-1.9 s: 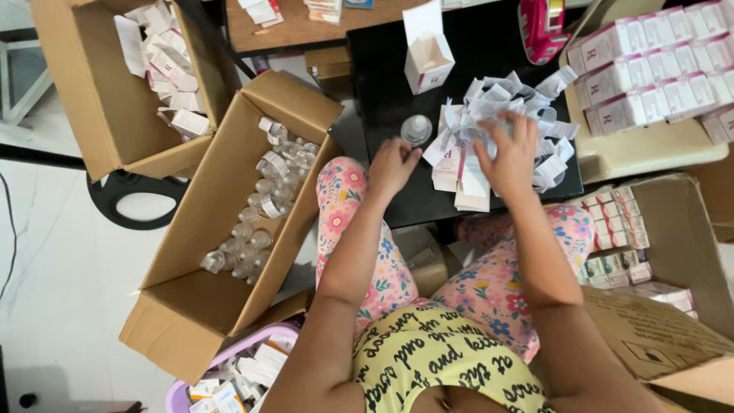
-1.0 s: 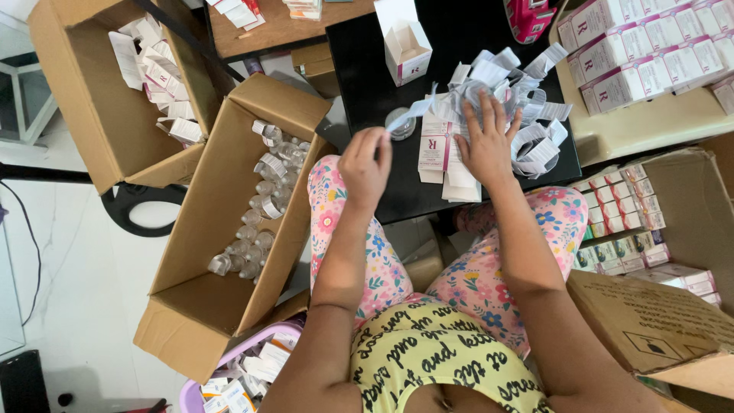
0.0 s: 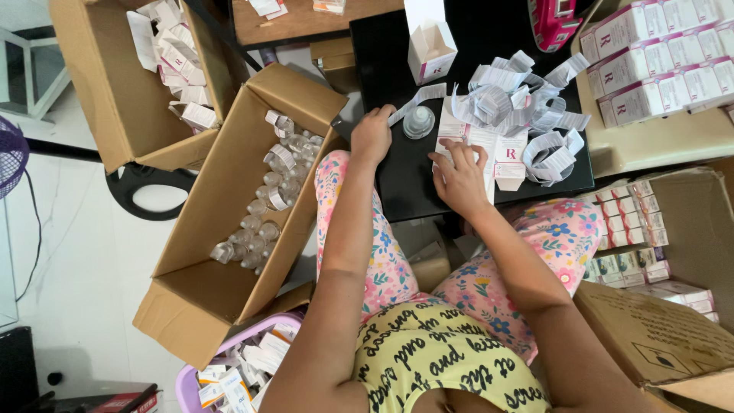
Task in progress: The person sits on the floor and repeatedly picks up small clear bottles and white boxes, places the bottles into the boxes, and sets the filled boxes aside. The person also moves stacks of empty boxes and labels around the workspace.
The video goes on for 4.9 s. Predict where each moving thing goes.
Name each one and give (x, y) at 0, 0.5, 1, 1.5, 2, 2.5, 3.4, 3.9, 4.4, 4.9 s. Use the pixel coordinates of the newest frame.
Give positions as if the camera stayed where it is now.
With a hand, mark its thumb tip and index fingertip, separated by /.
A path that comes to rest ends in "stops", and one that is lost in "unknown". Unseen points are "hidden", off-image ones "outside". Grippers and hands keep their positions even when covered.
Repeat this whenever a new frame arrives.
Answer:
small clear bottle: (419, 122) (406, 133) (401, 132) (408, 130) (412, 138) (443, 154) (427, 163) (415, 151) (408, 150) (411, 138)
white and pink medicine box: (431, 52) (431, 52) (431, 52) (431, 52) (431, 52) (435, 66) (416, 150) (407, 142) (404, 144) (414, 131)
folded paper leaflet strip: (417, 98) (411, 110) (397, 135) (409, 139) (402, 142) (432, 160) hidden hidden hidden hidden
left hand: (384, 124)/(393, 113) (385, 128)/(396, 112) (400, 149)/(396, 119) (412, 145)/(396, 117) (399, 95)/(367, 67) (426, 97)/(420, 61) (410, 173)/(411, 135) (404, 168)/(399, 126) (403, 167)/(400, 125) (405, 154)/(391, 111)
right hand: (436, 169)/(432, 153) (409, 138)/(410, 115) (399, 141)/(413, 113) (399, 147)/(425, 124) (408, 157)/(421, 137) (443, 176)/(441, 144) (448, 176)/(426, 146) (431, 170)/(408, 137) (425, 154)/(407, 138) (455, 124)/(458, 106)

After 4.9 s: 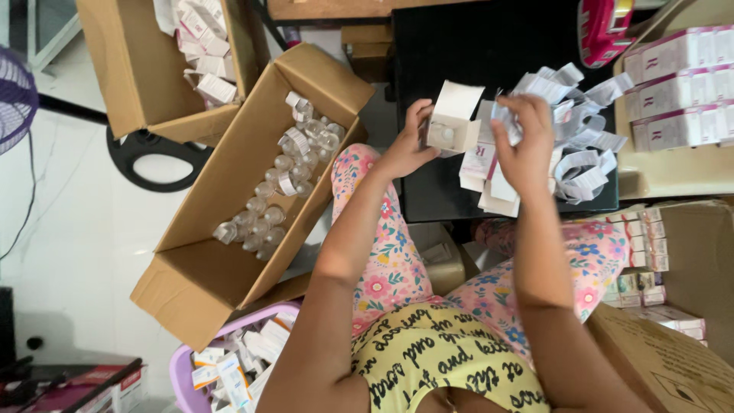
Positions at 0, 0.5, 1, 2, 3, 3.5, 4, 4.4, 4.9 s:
white and pink medicine box: (451, 128) (445, 134) (448, 138) (455, 137) outside outside outside outside outside
white and pink medicine box: (487, 174) (487, 174) (487, 174) (487, 174) (487, 174) (487, 174) (487, 174) (487, 174) (509, 167)
left hand: (434, 150)/(427, 106) (433, 137)/(430, 108) (436, 135)/(441, 118) (404, 114)/(404, 98) (418, 122)/(419, 110) (421, 122)/(422, 109) (419, 124)/(421, 111) (424, 122)/(425, 109) (440, 119)/(435, 105)
right hand: (496, 126)/(502, 108) (463, 133)/(475, 106) (455, 151)/(457, 144) (457, 155)/(457, 119) outside outside outside outside (499, 165)/(501, 149)

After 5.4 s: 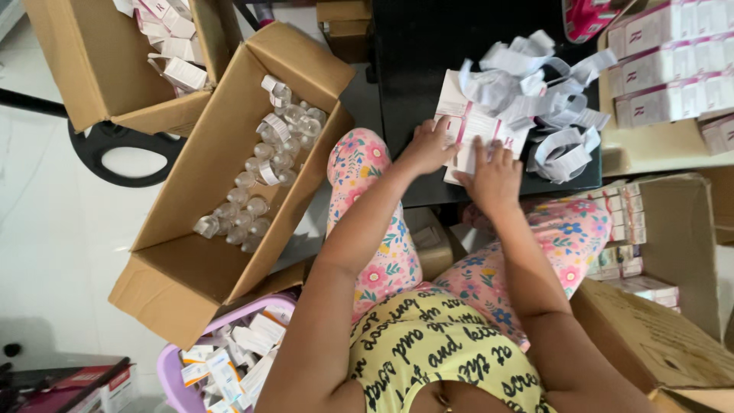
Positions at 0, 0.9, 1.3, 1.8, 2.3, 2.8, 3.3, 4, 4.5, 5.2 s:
white and pink medicine box: (479, 131) (452, 124) (474, 166) (456, 183) (423, 119) (426, 88) (444, 87) stops
left hand: (460, 146)/(447, 113) (435, 114)/(440, 93) (470, 168)/(467, 112) (465, 178)/(467, 120) (406, 94)/(420, 91) (352, 89)/(356, 83) (341, 86)/(323, 75) (302, 138)/(297, 131) (341, 120)/(341, 112) (309, 114)/(310, 108)
right hand: (457, 175)/(480, 138) (454, 172)/(472, 150) (515, 148)/(518, 128) (497, 154)/(495, 152) (473, 161)/(504, 117) (415, 119)/(442, 81) (405, 136)/(438, 104) (311, 93)/(313, 78) (297, 113)/(296, 96) (292, 114)/(290, 96)

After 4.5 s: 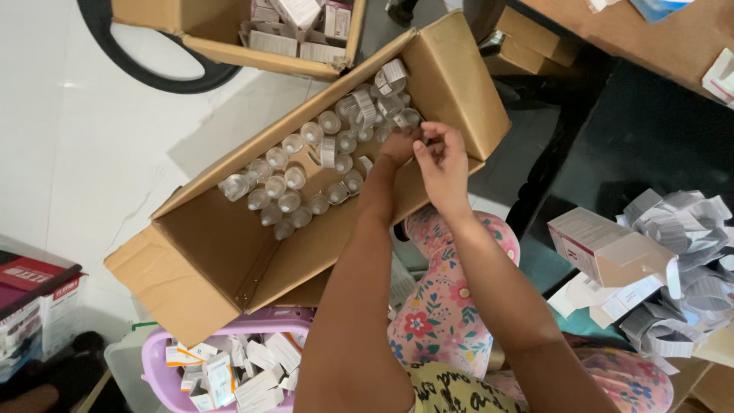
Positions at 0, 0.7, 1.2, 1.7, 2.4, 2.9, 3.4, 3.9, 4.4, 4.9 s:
small clear bottle: hidden hidden hidden (363, 184) (528, 266) (552, 275) (578, 270) (572, 264) (569, 272) (561, 267)
small clear bottle: hidden hidden hidden (394, 153) (548, 280) (591, 257) stops
folded paper leaflet strip: hidden hidden hidden hidden hidden hidden (665, 328) (693, 319) (536, 297) (548, 279)
left hand: (423, 141)/(424, 131) (396, 121)/(397, 112) (402, 164)/(398, 151) (370, 168)/(374, 148) (551, 246)/(546, 243) (560, 281)/(568, 264) (569, 292)/(583, 261) (570, 280)/(577, 250) (504, 236)/(525, 222) (518, 277)/(565, 249)
right hand: (415, 145)/(424, 126) (414, 149)/(424, 129) (403, 160)/(407, 138) (414, 154)/(410, 128) (544, 299)/(566, 274) (581, 267)/(616, 254) (639, 310)/(662, 315) (676, 340)/(688, 348) (565, 309)/(566, 308) (568, 292)/(586, 294)

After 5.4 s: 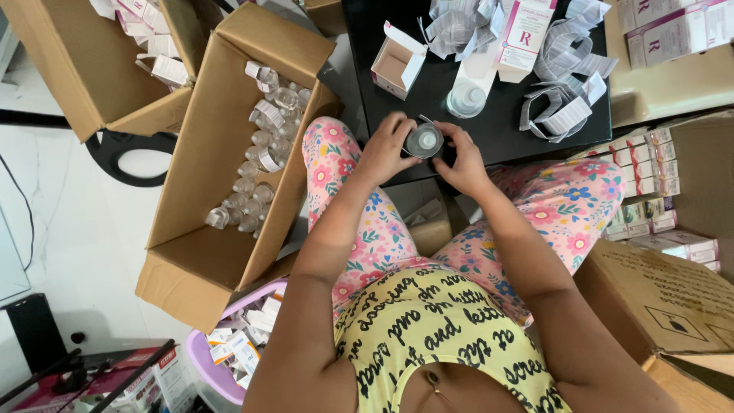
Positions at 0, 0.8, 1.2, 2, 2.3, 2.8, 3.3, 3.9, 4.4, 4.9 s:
white and pink medicine box: (398, 63) (398, 63) (398, 63) (393, 62) (391, 64) (413, 96) (407, 96) (406, 94) stops
small clear bottle: (424, 141) (422, 130) (431, 122) (425, 132) (415, 149) (437, 74) (420, 106) (412, 101) (413, 98) (416, 91)
folded paper leaflet strip: (422, 154) (410, 137) (427, 136) (414, 137) (399, 150) (420, 78) hidden hidden hidden hidden
left hand: (417, 160)/(413, 128) (418, 151)/(409, 114) (426, 146)/(413, 120) (403, 98)/(379, 70) (399, 77)/(378, 54) (433, 119)/(399, 72) (427, 137)/(410, 70) (424, 139)/(402, 64) stops
right hand: (436, 161)/(440, 124) (441, 140)/(442, 125) (430, 148)/(452, 113) (427, 149)/(442, 113) (417, 167)/(429, 129) (430, 102)/(453, 56) (440, 115)/(419, 83) (431, 111)/(409, 78) (425, 117)/(415, 75) (421, 114)/(421, 76)

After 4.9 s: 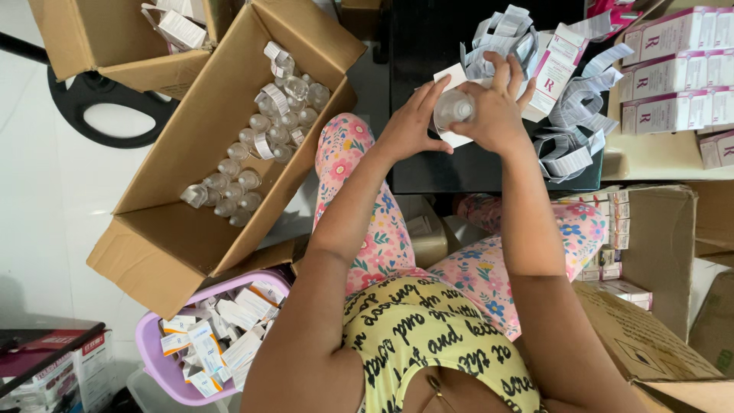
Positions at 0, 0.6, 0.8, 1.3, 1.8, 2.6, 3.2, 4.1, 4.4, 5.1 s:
white and pink medicine box: (452, 106) (451, 106) (453, 99) (451, 104) (457, 115) (456, 118) (456, 118) (459, 111) (462, 120) (463, 117)
left hand: (450, 155)/(447, 75) (453, 154)/(441, 72) (451, 154)/(438, 73) (458, 122)/(443, 82) (445, 151)/(439, 83) (451, 141)/(446, 94) (453, 154)/(448, 86) (452, 132)/(446, 86) (458, 146)/(452, 92) (445, 127)/(447, 83)
right hand: (452, 132)/(461, 96) (444, 123)/(454, 93) (476, 105)/(493, 77) (458, 114)/(466, 100) (486, 102)/(491, 89) (475, 120)/(477, 111) (472, 137)/(471, 127) (461, 122)/(488, 97) (486, 119)/(490, 110) (462, 127)/(474, 111)

